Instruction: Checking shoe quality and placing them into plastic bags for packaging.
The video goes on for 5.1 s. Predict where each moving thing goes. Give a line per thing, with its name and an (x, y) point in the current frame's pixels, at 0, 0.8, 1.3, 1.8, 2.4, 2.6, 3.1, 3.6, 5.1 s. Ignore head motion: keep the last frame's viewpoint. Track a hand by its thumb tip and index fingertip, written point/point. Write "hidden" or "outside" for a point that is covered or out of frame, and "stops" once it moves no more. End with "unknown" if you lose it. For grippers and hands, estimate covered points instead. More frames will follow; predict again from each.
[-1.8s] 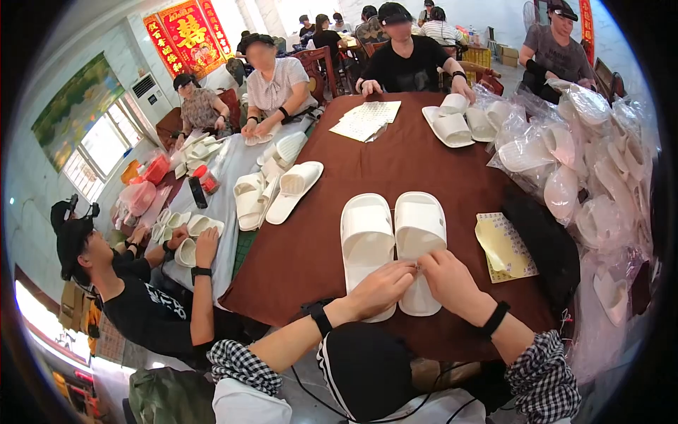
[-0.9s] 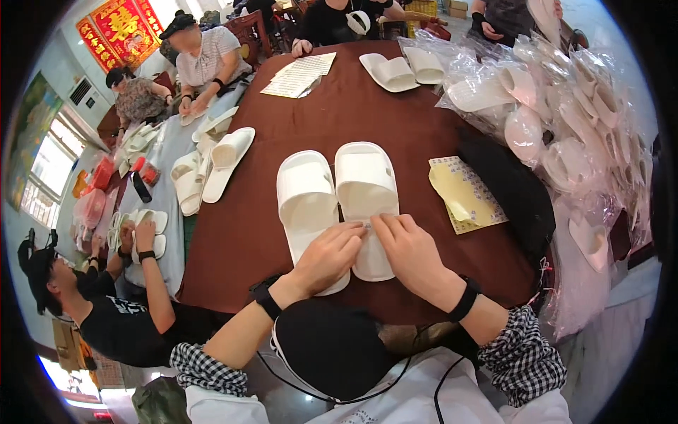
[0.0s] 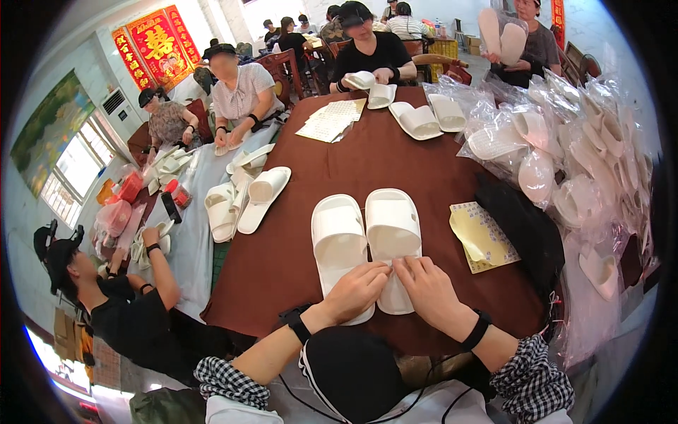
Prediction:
left hand: (381, 288)/(388, 276) (381, 287)/(389, 274) (372, 283)/(379, 278) (371, 294)/(382, 291) (375, 297)/(387, 292) (373, 299)/(385, 295) (373, 295)/(386, 289) (382, 297)/(386, 291) (387, 290)/(396, 273)
right hand: (410, 285)/(402, 263) (411, 285)/(403, 266) (405, 275)/(401, 261) (388, 284)/(384, 282) (494, 240)/(496, 238) (493, 249)/(496, 250) (495, 250)/(494, 246) (484, 249)/(482, 250) (415, 311)/(409, 278)

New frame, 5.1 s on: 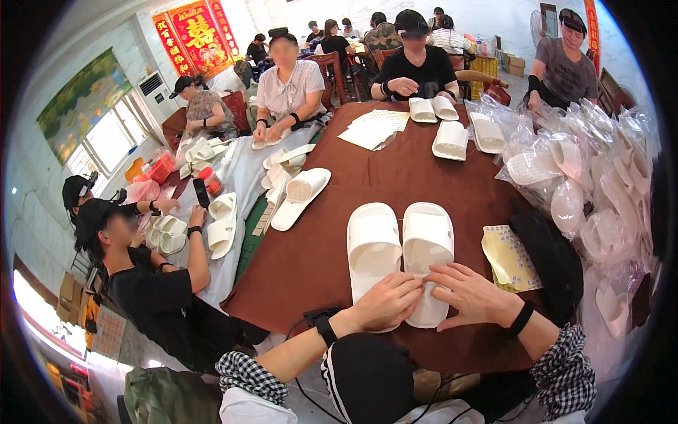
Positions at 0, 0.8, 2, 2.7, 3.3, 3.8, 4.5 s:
white slide slipper: (374, 260) (381, 263) (360, 240) (341, 228) (317, 204) (279, 197) (284, 196)
white slide slipper: (428, 259) (429, 262) (405, 258) (382, 246) (347, 214) (298, 190) (308, 191)
left hand: (413, 303)/(424, 287) (403, 314)/(414, 295) (339, 298)/(343, 260) (354, 296)/(358, 262) (326, 251)/(317, 227) (295, 219)/(283, 202) (400, 250)/(396, 244)
right hand: (438, 326)/(437, 293) (434, 330)/(431, 290) (408, 320)/(398, 292) (415, 294)/(409, 273) (416, 300)/(413, 270) (418, 304)/(415, 274) (438, 277)/(432, 261)

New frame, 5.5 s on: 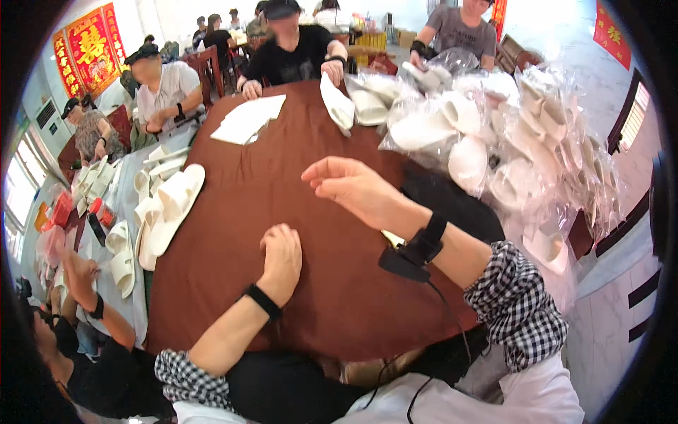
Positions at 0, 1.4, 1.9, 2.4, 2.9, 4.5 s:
left hand: (284, 248)/(279, 240) (265, 222)/(263, 221) (274, 218)/(271, 218) (274, 214)/(271, 215) (381, 216)/(367, 216) (478, 278)/(463, 263)
right hand: (319, 190)/(305, 181) outside outside (180, 413)/(173, 394) (343, 160)/(342, 153) (343, 155)/(343, 151)

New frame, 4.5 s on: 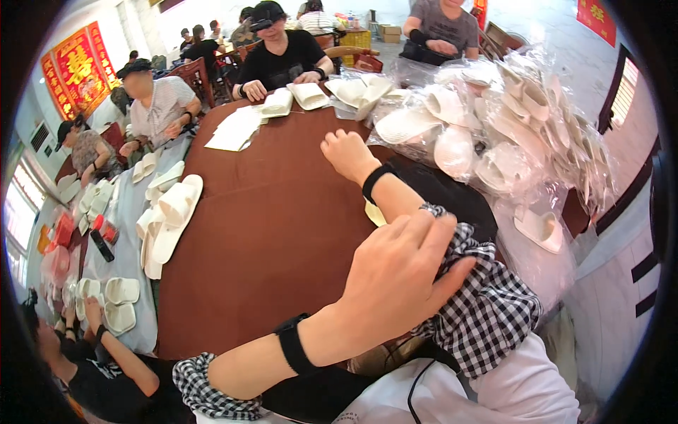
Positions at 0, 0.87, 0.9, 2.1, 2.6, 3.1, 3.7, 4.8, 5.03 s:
white massage-sole slipper: hidden hidden hidden (330, 105) (246, 276) (250, 299) (254, 291) (265, 271) (269, 269)
white massage-sole slipper: hidden hidden hidden (343, 50) (302, 225) (317, 235) (303, 269) (306, 290) (309, 283)
left hand: (462, 258)/(446, 244) (453, 344)/(445, 328) (450, 342)/(446, 323) (258, 275)/(250, 256) unknown
right hand: (333, 153)/(332, 150) (346, 121)/(340, 124) (347, 118)/(342, 122) (357, 48)/(350, 56) (338, 208)/(325, 214) (373, 247)/(360, 241) (343, 289)/(340, 246) (358, 292)/(338, 275) (339, 313)/(311, 292)

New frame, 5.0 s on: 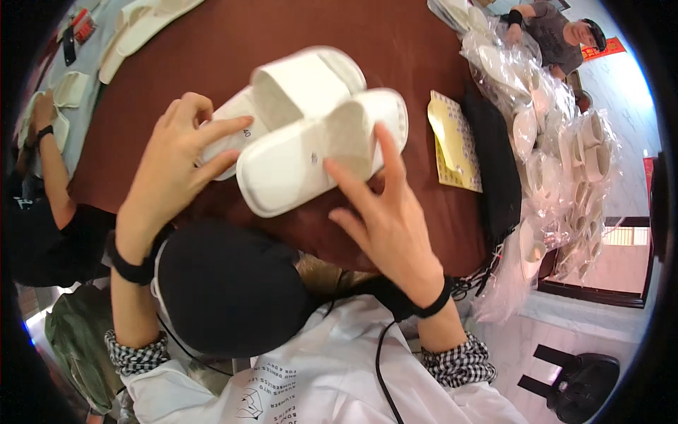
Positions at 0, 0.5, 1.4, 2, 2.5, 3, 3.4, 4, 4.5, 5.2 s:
white massage-sole slipper: (284, 104) (269, 113) (296, 110) (301, 103) (305, 99) (304, 99) (304, 100) (300, 105) stops
white massage-sole slipper: (323, 152) (341, 137) (368, 124) (371, 123) (371, 123) (371, 123) (371, 123) (368, 123) (367, 125) (374, 126)
left hand: (220, 155)/(242, 116) (242, 203)/(257, 139) (288, 209)/(320, 156) (283, 203)/(307, 143) (279, 200)/(322, 154) (283, 201)/(320, 154) (287, 195)/(327, 153) (303, 202)/(342, 159) unknown
right hand: (344, 213)/(333, 166) (366, 179)/(373, 153) (412, 145)/(411, 97) (465, 155)/(458, 128) (484, 167)/(480, 163) (456, 166)/(456, 159) (453, 165)/(455, 161) (368, 135)/(373, 132) (364, 136)/(369, 137) (375, 167)/(373, 153)

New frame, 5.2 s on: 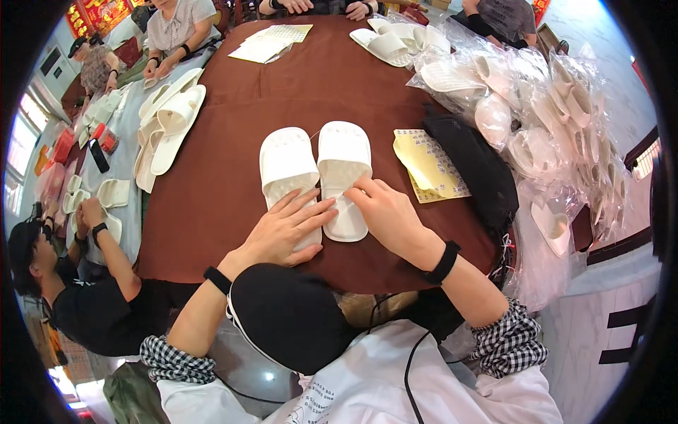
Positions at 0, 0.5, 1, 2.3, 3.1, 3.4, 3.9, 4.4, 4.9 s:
left hand: (315, 246)/(335, 210) (294, 230)/(298, 205) (289, 226)/(292, 216) (288, 233)/(296, 219) (278, 231)/(291, 218) (278, 230)/(290, 218) (281, 230)/(293, 218) (281, 229)/(294, 217) (304, 257)/(304, 213)
right hand: (361, 208)/(356, 198) (333, 204)/(327, 198) (302, 204)/(303, 203) (315, 210)/(312, 201) (424, 176)/(426, 171) (423, 179)/(423, 174) (424, 174)/(426, 171) (426, 177)/(427, 174) (423, 181)/(427, 177)

